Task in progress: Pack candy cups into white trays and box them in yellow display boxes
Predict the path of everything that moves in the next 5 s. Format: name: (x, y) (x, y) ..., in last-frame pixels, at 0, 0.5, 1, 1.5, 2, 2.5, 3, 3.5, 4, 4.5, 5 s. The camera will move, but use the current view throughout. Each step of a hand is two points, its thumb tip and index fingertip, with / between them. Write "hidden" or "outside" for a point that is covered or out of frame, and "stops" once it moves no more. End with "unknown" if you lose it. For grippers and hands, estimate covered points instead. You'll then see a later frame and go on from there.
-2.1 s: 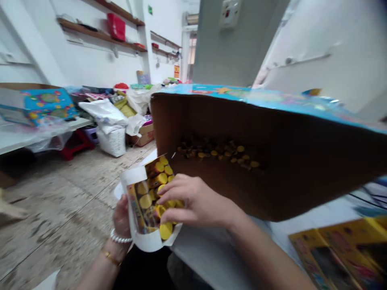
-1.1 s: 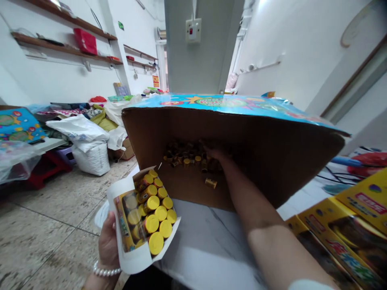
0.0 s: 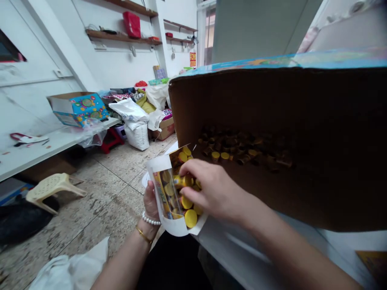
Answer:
yellow display box of candy cups: (175, 192) (182, 191) (179, 193) (184, 190) (185, 191) (186, 195) (184, 188) (193, 193) (203, 211) (201, 212) (219, 217)
yellow-lidded candy cup: (186, 201) (188, 200) (182, 202) (187, 200) (187, 201) (189, 204) (190, 195) (202, 195) (219, 218) (215, 216) hidden
yellow-lidded candy cup: (183, 182) (185, 184) (181, 189) (187, 185) (184, 186) (186, 188) (178, 179) (183, 182) (196, 206) (187, 204) hidden
yellow-lidded candy cup: (225, 157) (223, 155) (182, 174) (183, 171) (183, 172) (185, 175) (183, 169) (189, 173) (195, 202) (192, 200) hidden
yellow-lidded candy cup: hidden hidden hidden (224, 157) (202, 153) (186, 162) (181, 157) (183, 163) (182, 196) (180, 193) hidden
left hand: (152, 181)/(168, 174) (156, 180)/(174, 173) (156, 179)/(172, 173) (158, 179)/(175, 175) (157, 179)/(177, 173) (158, 179)/(178, 173) (160, 176)/(180, 173) (170, 189)/(181, 182) (168, 258)/(167, 266) (179, 176)/(187, 167) (194, 192)/(198, 174)
right hand: (183, 187)/(178, 179) (223, 158)/(220, 154) (184, 170)/(185, 167) (224, 157)/(220, 150) (205, 150)/(202, 140) (187, 166)/(186, 157) (191, 164)/(184, 161) (209, 180)/(210, 164) (271, 209)/(259, 199) (237, 209)/(240, 194) (250, 209)/(255, 194)

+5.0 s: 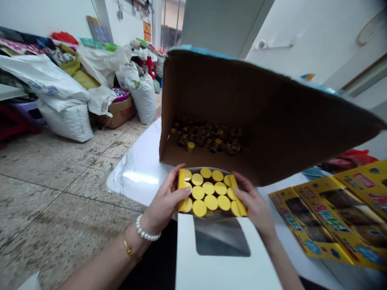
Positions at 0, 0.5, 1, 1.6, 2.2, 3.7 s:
yellow display box of candy cups: (210, 201) (219, 206) (220, 201) (221, 202) (220, 193) (229, 194)
left hand: (190, 185)/(184, 166) (197, 192)/(192, 171) (202, 213)/(206, 183) (194, 222)/(199, 176) (210, 188)/(210, 167) (227, 195)/(222, 174)
right hand: (232, 188)/(230, 176) (239, 187)/(241, 177) (237, 187)/(239, 181) (250, 213)/(242, 188) (237, 189)/(231, 174) (235, 197)/(238, 179)

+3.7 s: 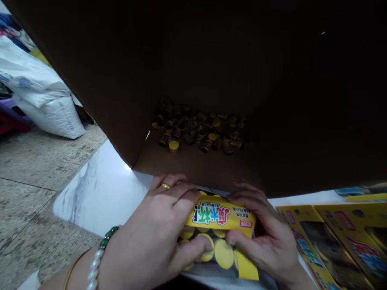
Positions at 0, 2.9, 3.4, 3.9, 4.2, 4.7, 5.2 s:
yellow display box of candy cups: (215, 234) hidden hidden (223, 217) (203, 238) (212, 242) (221, 218)

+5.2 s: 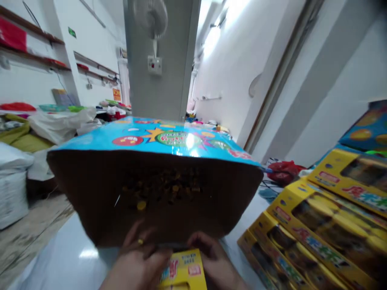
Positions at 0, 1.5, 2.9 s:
yellow display box of candy cups: (180, 272) outside outside
left hand: (161, 268)/(171, 266) (142, 259)/(142, 255) (107, 286)/(114, 275)
right hand: (186, 259)/(188, 252) (189, 267)/(191, 264) outside

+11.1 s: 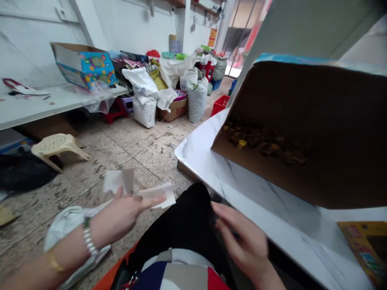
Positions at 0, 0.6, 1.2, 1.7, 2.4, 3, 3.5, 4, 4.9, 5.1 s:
empty yellow folding display box: hidden (192, 217) (190, 203) (194, 198) (191, 200) (189, 203) (191, 197) (190, 201) (192, 205) (194, 207)
right hand: (221, 221)/(213, 206) (204, 244)/(198, 237) (197, 223)/(194, 219) (185, 222)/(178, 207) (182, 218)/(171, 203) (177, 209)/(179, 204) (181, 210)/(175, 198) (180, 214)/(172, 203) (207, 209)/(214, 196) (207, 205)/(214, 197)

